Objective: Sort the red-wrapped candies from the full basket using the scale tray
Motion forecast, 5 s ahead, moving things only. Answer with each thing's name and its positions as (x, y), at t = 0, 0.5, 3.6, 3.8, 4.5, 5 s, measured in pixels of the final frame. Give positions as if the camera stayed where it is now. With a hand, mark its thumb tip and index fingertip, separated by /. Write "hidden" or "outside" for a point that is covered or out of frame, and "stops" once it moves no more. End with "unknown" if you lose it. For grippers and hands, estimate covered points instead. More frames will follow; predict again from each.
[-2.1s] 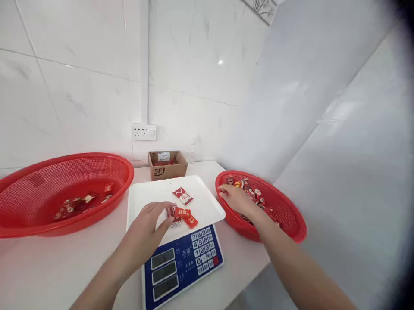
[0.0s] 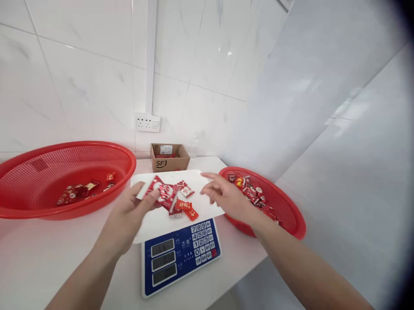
red snack pouch with white lettering: (162, 193) (142, 186) (165, 189) stops
left hand: (161, 190)/(161, 190) (140, 179)/(139, 177) (152, 187)/(148, 174) stops

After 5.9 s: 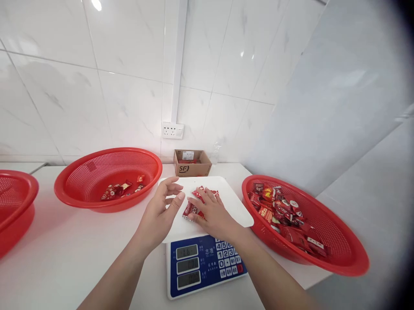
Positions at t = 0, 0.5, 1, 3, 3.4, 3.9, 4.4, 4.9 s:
red snack pouch with white lettering: (198, 193) (198, 193) (198, 193) (198, 193) (198, 193) (198, 193) (198, 193) (219, 201)
left hand: (182, 191)/(179, 180) (182, 193)/(180, 181) (185, 193)/(183, 184) (49, 195)/(60, 191) (119, 217)/(121, 211) (196, 213)/(194, 204) (149, 184)/(153, 183) (194, 201)/(207, 196)
right hand: (188, 214)/(188, 199) (208, 200)/(204, 191) (264, 239)/(256, 239) (254, 236)/(246, 234) (253, 236)/(245, 235) (255, 235)/(246, 234) (255, 235)/(245, 234) (258, 235)/(247, 233)

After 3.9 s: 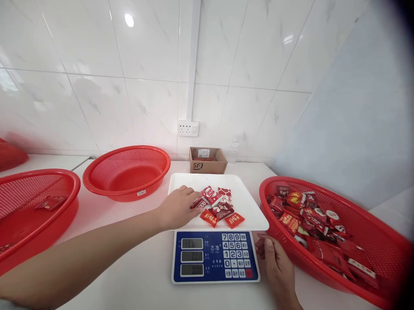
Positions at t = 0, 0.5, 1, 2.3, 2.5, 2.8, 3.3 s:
orange-red candy with yellow lettering: (210, 218) (210, 218) (210, 218) (163, 173) hidden hidden hidden
orange-red candy with yellow lettering: (234, 220) (234, 220) (234, 220) (234, 220) (234, 220) (234, 220) (235, 208)
left hand: (201, 206)/(201, 198) (161, 176)/(164, 176) (202, 195)/(216, 192) (165, 173)/(163, 174) (188, 187)/(188, 183) (238, 222)/(235, 206) (247, 219)/(238, 204)

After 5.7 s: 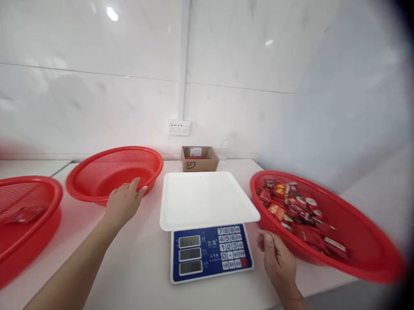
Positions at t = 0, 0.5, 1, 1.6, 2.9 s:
left hand: (141, 185)/(136, 178) (178, 191)/(175, 183) (168, 190)/(168, 184) (171, 191)/(172, 187) (178, 193)/(176, 182)

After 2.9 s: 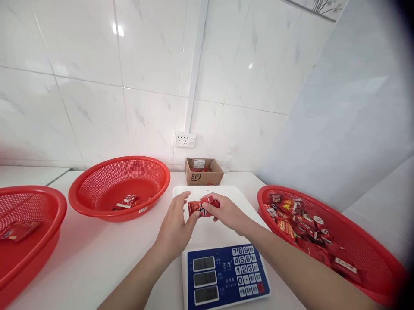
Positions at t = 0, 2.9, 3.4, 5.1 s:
red candy packet with black-and-white characters: (200, 208) (209, 202) (209, 202) (202, 202)
red candy with round white logo: hidden hidden (273, 190) (228, 203)
right hand: (202, 203)/(201, 203) (265, 204)/(265, 201) (282, 190)/(279, 196) (195, 225)/(191, 206)

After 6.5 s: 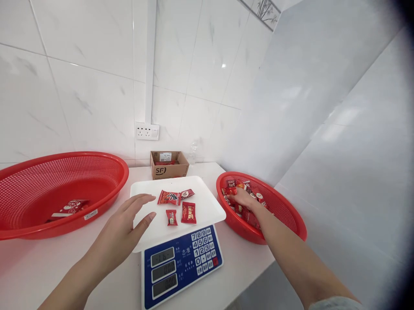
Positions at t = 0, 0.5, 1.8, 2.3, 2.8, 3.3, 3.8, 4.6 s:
red candy packet with pale gold characters: (189, 213) (189, 213) (189, 213) (189, 213) (189, 213) (189, 213) (189, 213) (195, 207)
shiny red pouch with gold lettering: hidden (236, 187) (163, 224) (161, 212) (158, 213) (159, 220) (157, 224) (131, 204)
left hand: (153, 212)/(154, 199) (152, 212)/(154, 199) (163, 218)/(157, 232) (167, 219)/(167, 229) (166, 218)/(166, 236) (165, 219)/(163, 243) (169, 220)/(170, 240) (136, 198)/(137, 205)
right hand: (226, 191)/(228, 191) (230, 184)/(231, 185) (167, 213)/(166, 226) (168, 216)/(173, 230) (168, 216)/(164, 230) (164, 225)/(165, 237) (165, 228)/(175, 243) (196, 210)/(189, 214)

